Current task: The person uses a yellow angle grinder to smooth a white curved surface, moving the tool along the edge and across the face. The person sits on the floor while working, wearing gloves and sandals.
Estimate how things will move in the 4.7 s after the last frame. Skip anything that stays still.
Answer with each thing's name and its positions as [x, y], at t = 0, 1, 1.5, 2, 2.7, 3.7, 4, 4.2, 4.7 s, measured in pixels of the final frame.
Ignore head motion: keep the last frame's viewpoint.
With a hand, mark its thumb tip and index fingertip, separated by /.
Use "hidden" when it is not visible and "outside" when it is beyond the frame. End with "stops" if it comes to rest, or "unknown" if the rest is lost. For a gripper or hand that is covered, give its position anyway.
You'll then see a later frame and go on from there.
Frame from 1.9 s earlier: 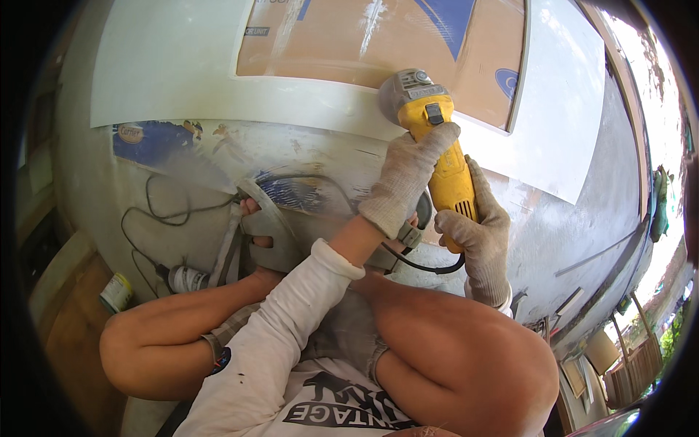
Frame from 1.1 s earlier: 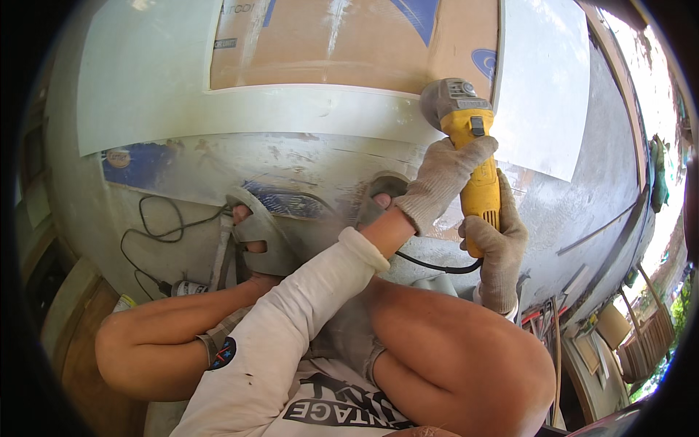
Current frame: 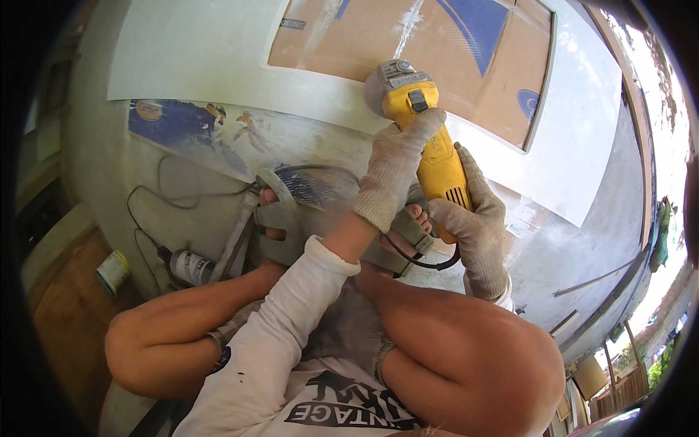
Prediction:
yellow angle grinder: [429, 142] [381, 122] [409, 130] [439, 149] [484, 178] [503, 185] [455, 155] [442, 148] [462, 165]
left hand: [439, 112]/[433, 123] [382, 89]/[383, 98] [415, 97]/[413, 117] [452, 120]/[442, 141] [505, 157]/[490, 169] [527, 171]/[509, 180] [472, 130]/[459, 145] [457, 120]/[446, 135] [480, 139]/[467, 156]
right hand: [427, 203]/[457, 151] [388, 176]/[409, 126] [410, 191]/[437, 141] [441, 209]/[462, 160] [482, 236]/[500, 194] [494, 247]/[514, 207] [451, 220]/[480, 173] [443, 213]/[469, 162] [460, 228]/[487, 183]

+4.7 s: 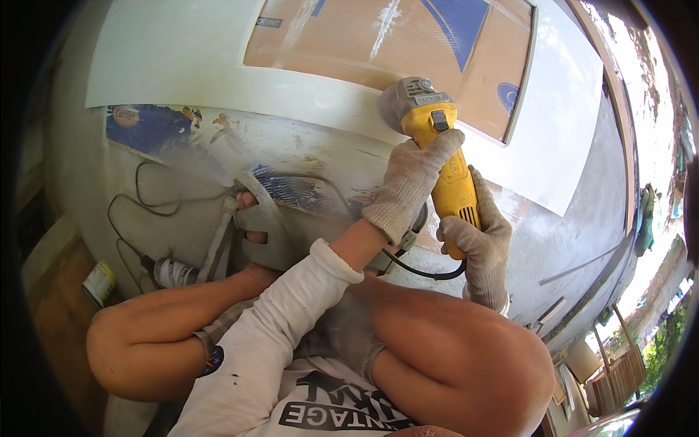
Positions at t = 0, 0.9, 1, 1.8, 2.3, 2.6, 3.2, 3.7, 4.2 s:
yellow angle grinder: [443, 160] [491, 189] [495, 191] [433, 153] [434, 157] [449, 166] [482, 187] [496, 194] [450, 165]
left hand: [461, 134]/[448, 151] [513, 175]/[498, 184] [518, 176]/[503, 186] [451, 124]/[436, 142] [447, 131]/[436, 148] [468, 142]/[454, 159] [504, 171]/[489, 180] [518, 183]/[501, 190] [472, 147]/[455, 157]
right hand: [444, 223]/[468, 177] [485, 243]/[504, 211] [488, 244]/[507, 212] [434, 220]/[458, 170] [433, 221]/[459, 172] [450, 231]/[471, 185] [475, 242]/[497, 207] [486, 249]/[505, 215] [441, 230]/[462, 170]

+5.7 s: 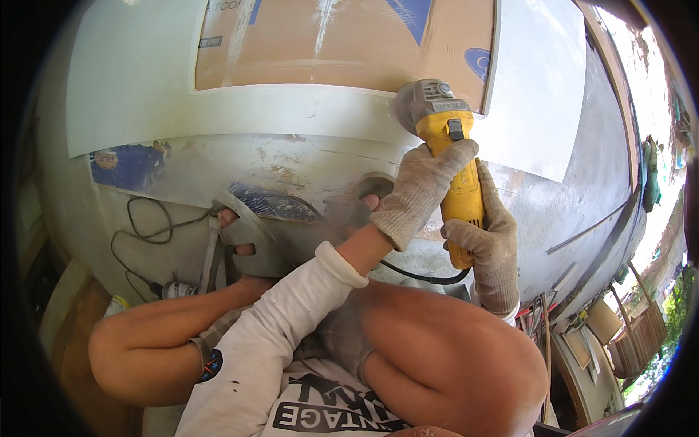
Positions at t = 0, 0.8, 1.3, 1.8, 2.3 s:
yellow angle grinder: [453, 166] [461, 166] [405, 150] [423, 156] [451, 162]
left hand: [474, 146]/[463, 154] [485, 148]/[469, 157] [417, 119]/[412, 136] [438, 131]/[431, 146] [470, 141]/[460, 151]
right hand: [446, 228]/[470, 171] [452, 232]/[476, 175] [397, 219]/[428, 149] [418, 219]/[447, 158] [444, 223]/[472, 168]

